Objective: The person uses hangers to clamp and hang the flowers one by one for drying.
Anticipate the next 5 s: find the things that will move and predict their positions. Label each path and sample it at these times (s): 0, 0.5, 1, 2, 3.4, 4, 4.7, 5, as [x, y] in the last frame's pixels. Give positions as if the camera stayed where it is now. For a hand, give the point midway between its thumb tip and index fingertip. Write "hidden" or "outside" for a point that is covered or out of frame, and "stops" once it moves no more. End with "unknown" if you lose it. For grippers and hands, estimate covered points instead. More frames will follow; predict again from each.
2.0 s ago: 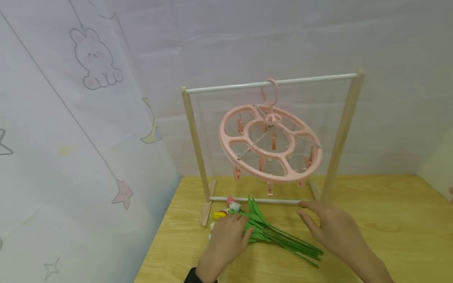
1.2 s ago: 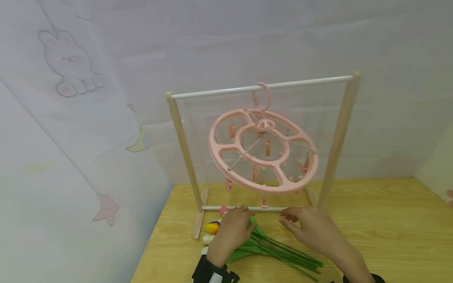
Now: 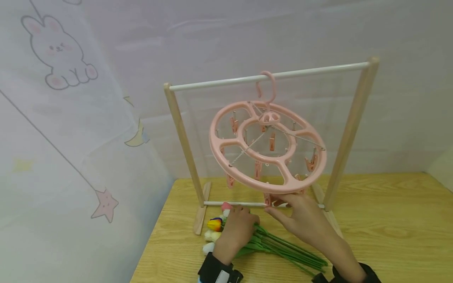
light blue tulip: [270, 235] [270, 235] [270, 235] [263, 231] [255, 203] [259, 201] stops
left hand: [263, 229] [269, 232] [266, 230] [253, 226] [258, 211] [259, 214] [263, 211] [266, 213]
right hand: [270, 209] [268, 209] [274, 206] [280, 202] [273, 205] stops

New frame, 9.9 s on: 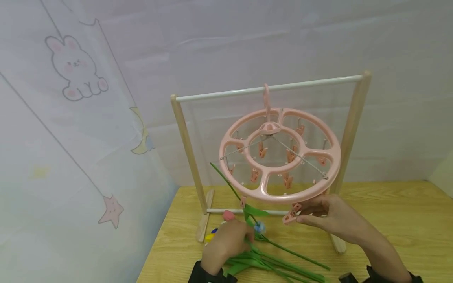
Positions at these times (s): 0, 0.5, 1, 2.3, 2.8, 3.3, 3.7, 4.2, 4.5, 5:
cream white tulip: [265, 255] [268, 237] [274, 221] [280, 215] [278, 214] [272, 213] [266, 211] [257, 210] [253, 209] [250, 209]
left hand: [257, 250] [266, 239] [275, 231] [281, 231] [282, 226] [279, 224] [273, 223] [265, 220] [261, 218] [261, 218]
right hand: [301, 215] [301, 215] [296, 216] [293, 215] [291, 217] [305, 210] [322, 199] [308, 208] [308, 215] [304, 221]

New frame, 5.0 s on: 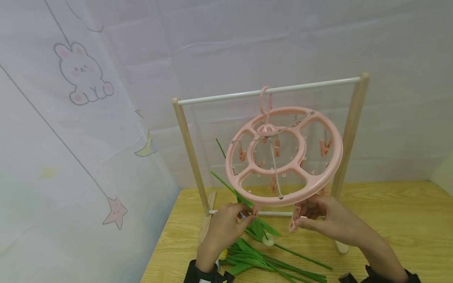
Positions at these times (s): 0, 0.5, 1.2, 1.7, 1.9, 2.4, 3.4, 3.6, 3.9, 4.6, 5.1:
pink tulip: [274, 244] [274, 244] [274, 244] [270, 250] [269, 252] [263, 250] [267, 253] [267, 253] [267, 249] [262, 248] [257, 250]
left hand: [260, 218] [260, 237] [264, 247] [265, 245] [264, 248] [257, 246] [267, 249] [267, 250] [267, 249] [263, 248] [257, 247]

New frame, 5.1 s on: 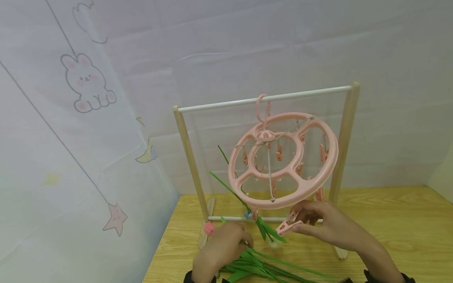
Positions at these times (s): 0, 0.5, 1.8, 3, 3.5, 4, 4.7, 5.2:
pink tulip: [256, 252] [249, 244] [265, 222] [271, 223] [272, 224] [272, 223] [265, 223] [255, 218]
left hand: [256, 251] [246, 244] [270, 233] [274, 230] [275, 229] [274, 228] [272, 230] [261, 228]
right hand: [297, 225] [298, 224] [288, 232] [288, 231] [288, 230] [286, 227] [302, 216] [309, 194]

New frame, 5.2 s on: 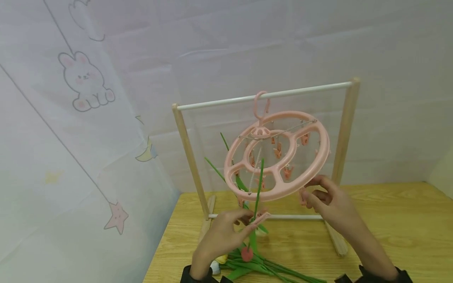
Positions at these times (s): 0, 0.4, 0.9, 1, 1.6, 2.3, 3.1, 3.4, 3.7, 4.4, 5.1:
pink tulip: [256, 214] [251, 213] [241, 210] [241, 210] [244, 210] [250, 211] stops
left hand: [262, 224] [258, 223] [252, 221] [252, 221] [257, 220] [262, 219] [260, 241] [251, 256] [249, 259] [244, 253] [255, 252]
right hand: [309, 189] [301, 195] [296, 207] stops

